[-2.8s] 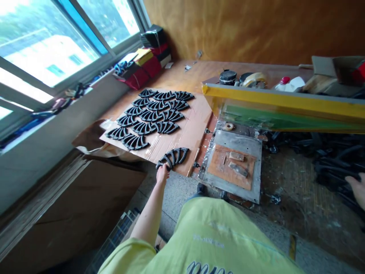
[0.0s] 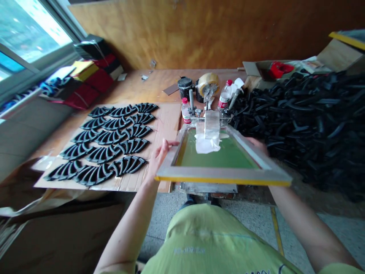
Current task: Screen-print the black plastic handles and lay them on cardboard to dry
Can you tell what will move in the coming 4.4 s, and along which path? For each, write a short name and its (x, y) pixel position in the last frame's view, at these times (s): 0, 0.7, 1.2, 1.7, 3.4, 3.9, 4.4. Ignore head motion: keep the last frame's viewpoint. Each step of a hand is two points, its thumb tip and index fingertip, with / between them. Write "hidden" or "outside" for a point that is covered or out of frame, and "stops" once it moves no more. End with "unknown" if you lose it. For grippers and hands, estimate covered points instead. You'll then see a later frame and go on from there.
screen printing frame: (216, 154) (208, 160) (208, 160) (228, 133) (215, 134) (211, 149) (208, 160)
wooden squeegee: (212, 122) (209, 171) (211, 160) (210, 114) (210, 114) (207, 146) (207, 162)
left hand: (167, 141)/(178, 144) (184, 168)/(183, 161) (184, 167)/(182, 160) (163, 124)/(178, 128) (158, 128)/(174, 134) unknown

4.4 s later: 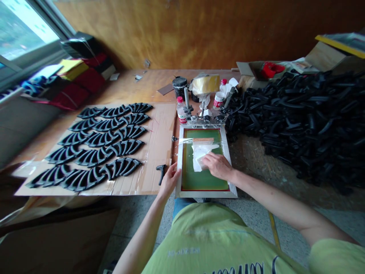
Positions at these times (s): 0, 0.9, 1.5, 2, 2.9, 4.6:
screen printing frame: (205, 160) (214, 107) (189, 112) (189, 112) (207, 160) (219, 113)
wooden squeegee: (204, 161) hidden hidden hidden (208, 132) (208, 132)
black plastic handle: hidden (208, 160) (157, 170) (152, 175) hidden hidden
black plastic handle: hidden hidden hidden (269, 149) hidden (147, 187)
left hand: (182, 169)/(179, 164) (155, 113)/(168, 117) (164, 168)/(166, 176) (157, 176)/(152, 184) (169, 158)/(175, 156) (152, 119)/(170, 120)
right hand: (209, 166)/(205, 167) (212, 158)/(216, 157) (247, 152)/(244, 152) (270, 145)/(267, 149) (232, 146)/(228, 143) (218, 151)/(222, 151)

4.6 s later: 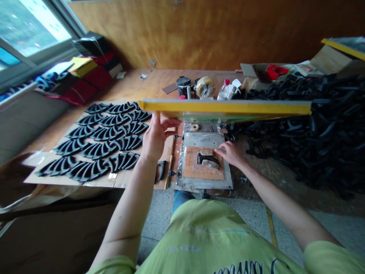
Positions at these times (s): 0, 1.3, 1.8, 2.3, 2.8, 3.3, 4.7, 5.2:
screen printing frame: (220, 111) (220, 103) (211, 147) (204, 157) (205, 157) (207, 157) (223, 102) (223, 102)
wooden squeegee: (206, 124) (206, 124) (206, 124) (202, 148) (203, 161) (205, 131) stops
black plastic handle: hidden (210, 159) hidden hidden hidden hidden (142, 178) (143, 177)
black plastic handle: hidden hidden hidden hidden hidden hidden (260, 145) (207, 158)
right hand: (218, 149)/(222, 149) (211, 160)/(208, 156) (221, 152)/(215, 150) (203, 152)/(203, 150) (209, 163)/(204, 164) (224, 121)/(224, 115) (260, 142)/(258, 144) (209, 160)/(203, 157)

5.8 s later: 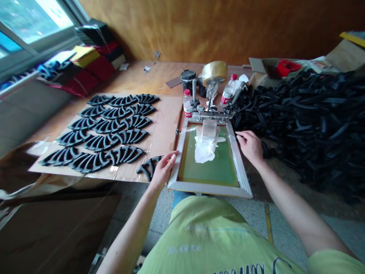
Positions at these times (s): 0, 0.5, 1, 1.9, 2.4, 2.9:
screen printing frame: (208, 155) (206, 154) (206, 154) (227, 98) stops
wooden squeegee: (209, 129) (205, 158) (206, 159) hidden hidden hidden
black plastic handle: hidden hidden hidden (207, 151) (137, 175) (140, 174)
left hand: (175, 155)/(178, 152) (182, 164)/(180, 158) (182, 163)/(180, 158) (193, 148)/(198, 152) (145, 171)/(149, 176) (144, 172)/(139, 178)
right hand: (233, 138)/(229, 134) (211, 159)/(208, 161) (207, 162)/(204, 160) (210, 156)/(212, 157) (252, 141)/(255, 141) (253, 146)/(256, 138)

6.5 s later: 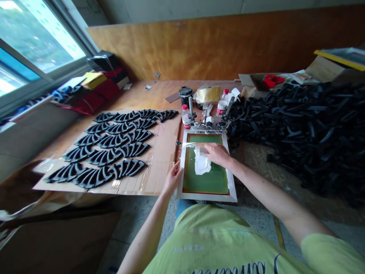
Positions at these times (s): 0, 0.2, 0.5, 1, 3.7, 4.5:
wooden squeegee: (204, 149) (205, 166) (205, 164) (206, 138) (204, 164) (208, 137)
left hand: (183, 168)/(180, 162) (183, 168)/(182, 163) (184, 168)/(183, 164) (178, 160)/(179, 158) (183, 172)/(180, 166) (176, 163)/(178, 160)
right hand: (204, 155)/(204, 151) (208, 167)/(207, 168) (209, 167)/(205, 167) (213, 135)/(213, 125) (208, 166)/(206, 168) (211, 136)/(211, 125)

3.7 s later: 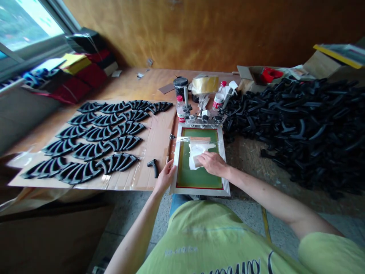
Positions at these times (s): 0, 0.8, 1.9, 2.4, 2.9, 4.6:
screen printing frame: (200, 158) (202, 160) (216, 108) (216, 108) (205, 156) (212, 124)
wooden squeegee: (199, 160) (205, 131) stops
black plastic handle: hidden hidden (139, 173) (151, 174) hidden hidden
left hand: (177, 167)/(174, 161) (169, 158)/(172, 155) (148, 167)/(152, 176) (157, 143)/(159, 147) (162, 147)/(170, 147) (156, 118)/(170, 121)
right hand: (203, 161)/(201, 163) (207, 131)/(208, 118) unknown

